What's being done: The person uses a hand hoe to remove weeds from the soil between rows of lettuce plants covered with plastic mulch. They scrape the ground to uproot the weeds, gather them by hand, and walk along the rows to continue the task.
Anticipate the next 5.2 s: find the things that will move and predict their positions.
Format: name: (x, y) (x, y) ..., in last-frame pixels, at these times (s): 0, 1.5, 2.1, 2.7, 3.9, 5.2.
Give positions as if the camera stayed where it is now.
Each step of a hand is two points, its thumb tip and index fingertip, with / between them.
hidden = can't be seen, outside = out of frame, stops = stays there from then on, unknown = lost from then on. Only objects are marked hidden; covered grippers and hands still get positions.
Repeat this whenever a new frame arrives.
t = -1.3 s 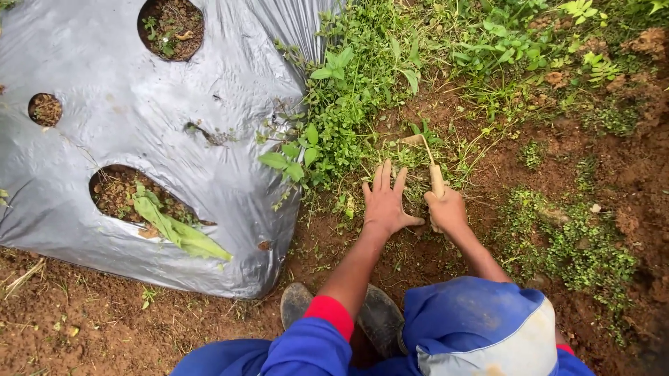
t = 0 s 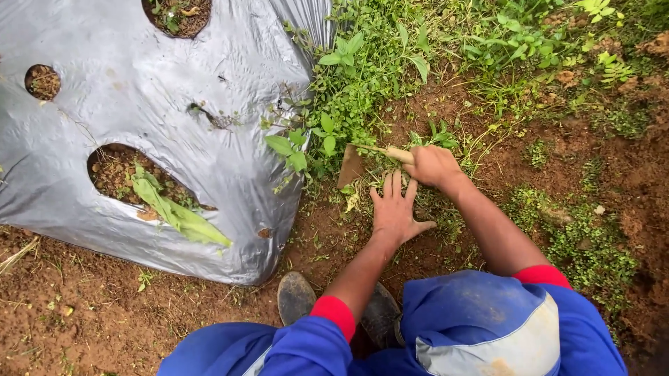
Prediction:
hand hoe with wooden handle: (385, 153) (472, 168) (462, 221) (428, 187) (535, 131) (60, 328)
bunch of uprooted weeds: (431, 188) (443, 173) (445, 196) (426, 186) (411, 188) hidden
left hand: (436, 224)/(414, 180) (426, 229)/(424, 190) (420, 233)/(413, 196) (404, 206)/(384, 168) (475, 123)/(425, 35) outside
right hand: (406, 168)/(416, 169) (467, 199)/(471, 203) (445, 247)/(446, 252) (409, 213)/(410, 212) (475, 166)/(496, 183) outside

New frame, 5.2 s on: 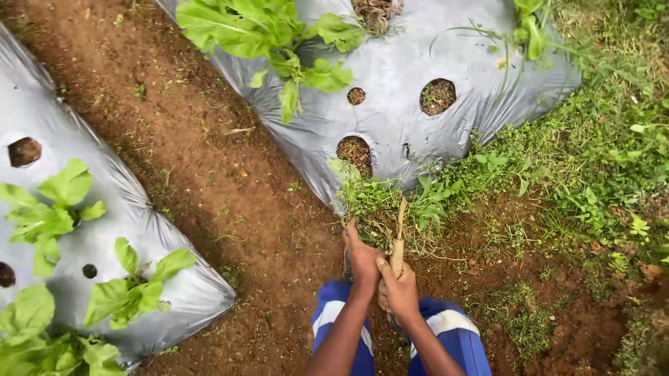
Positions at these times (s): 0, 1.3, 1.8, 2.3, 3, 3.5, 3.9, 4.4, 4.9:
hand hoe with wooden handle: (398, 240) outside outside outside outside outside outside outside outside
bunch of uprooted weeds: (389, 209) (29, 148) outside outside outside outside outside outside outside
left hand: (374, 251)/(356, 218) outside outside outside outside outside outside outside outside
right hand: (378, 262)/(386, 273) outside outside outside outside outside outside outside outside

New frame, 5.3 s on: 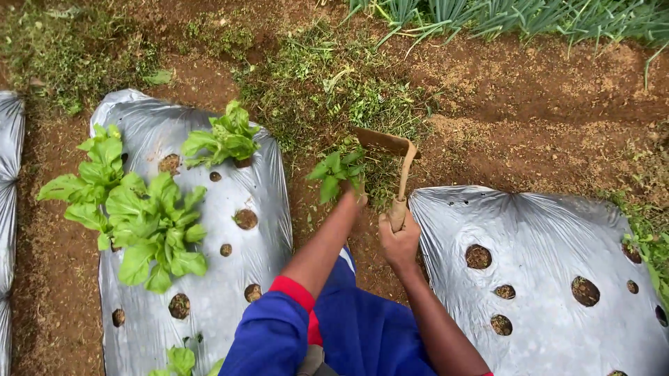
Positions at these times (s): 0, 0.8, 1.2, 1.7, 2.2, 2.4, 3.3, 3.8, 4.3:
hand hoe with wooden handle: (401, 175) (449, 246) (449, 192) (445, 116) (466, 184) (482, 193) (440, 181) (423, 161) (441, 276)
bunch of uprooted weeds: (353, 167) (371, 84) hidden hidden hidden hidden hidden hidden hidden
left hand: (370, 150)/(353, 154) (299, 165)/(292, 168) (301, 152)/(293, 158) (296, 150)/(298, 143) (323, 107)/(314, 111) (304, 105)/(299, 111) (334, 103)/(330, 104) (404, 98)/(407, 94) (466, 241)/(463, 241)
right hand: (386, 215)/(387, 226) (442, 244)/(441, 266) (445, 194)/(443, 202) (442, 119)/(443, 127) (464, 189)/(465, 193) (472, 189)/(480, 196) (435, 181)/(432, 192) (410, 161)/(395, 169) (416, 273)/(397, 265)

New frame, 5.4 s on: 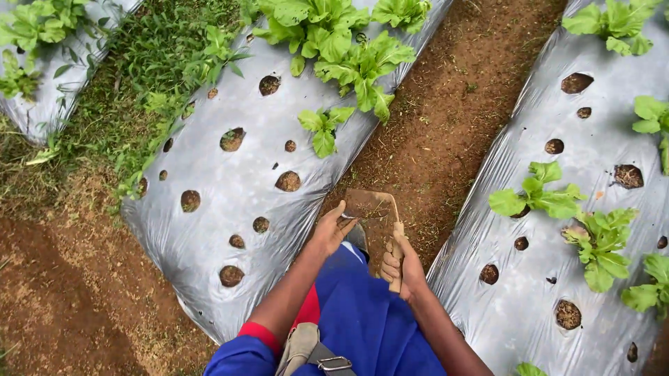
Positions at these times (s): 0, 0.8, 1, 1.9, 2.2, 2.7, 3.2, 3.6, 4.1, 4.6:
hand hoe with wooden handle: (391, 221) (465, 101) (505, 39) outside outside outside outside outside outside outside
left hand: (343, 201)/(350, 206) (421, 83)/(415, 97) (454, 28)/(441, 45) outside outside outside outside outside outside outside
right hand: (395, 234)/(390, 249) (467, 114)/(456, 127) (505, 51)/(494, 66) outside outside outside outside outside outside outside

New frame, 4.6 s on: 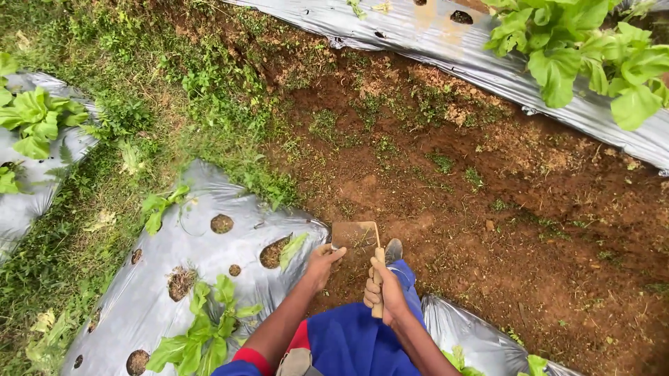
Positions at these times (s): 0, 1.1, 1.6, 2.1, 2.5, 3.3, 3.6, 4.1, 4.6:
hand hoe with wooden handle: (373, 245) (384, 142) (328, 142) (309, 142) (285, 116) (267, 57) (252, 50) (126, 44) (91, 98)
left hand: (346, 250)/(341, 247) (351, 152)/(348, 155) (290, 153)/(301, 155) (270, 159)/(286, 166) (253, 136)/(268, 146) (238, 186)/(241, 184) (210, 161)/(213, 169) (140, 127)/(146, 134) (203, 136)/(215, 140)
right hand: (371, 259)/(373, 276) (387, 145)/(394, 157) (331, 139)/(339, 149) (308, 135)/(318, 146) (285, 109)/(296, 118) (262, 47)/(268, 50) (246, 38)/(250, 38) (122, 37)/(127, 31) (86, 93)/(88, 88)

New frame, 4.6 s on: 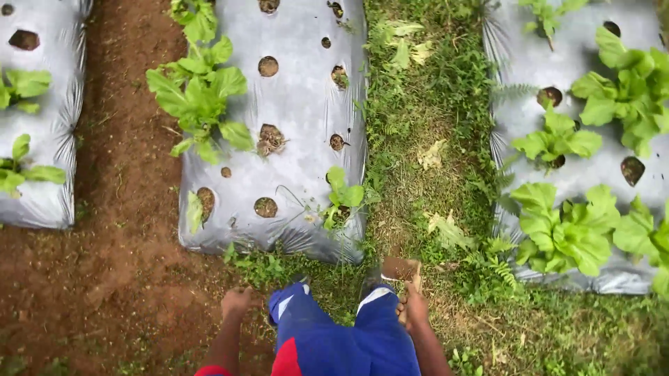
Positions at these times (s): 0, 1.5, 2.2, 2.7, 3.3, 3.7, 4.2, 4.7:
hand hoe with wooden handle: (408, 276) (390, 292) (401, 227) (389, 237) (389, 237) (389, 237) hidden hidden
long-bladed grass weed: hidden (331, 211) (331, 211) (331, 211) (327, 217) (332, 229) (356, 220) (353, 213)
left hand: (254, 285)/(250, 287) outside (276, 249)/(275, 249) (289, 251)/(287, 257) (312, 271)/(307, 268) (312, 259)/(322, 258) (306, 254)/(300, 247) (301, 259)/(294, 253)
right hand: (407, 279)/(407, 288) (353, 340)/(357, 343) (399, 226)/(402, 229) (386, 213)/(386, 213) (312, 220)/(312, 224) (320, 244)/(328, 247) (346, 230)/(346, 217) (349, 227)/(352, 215)

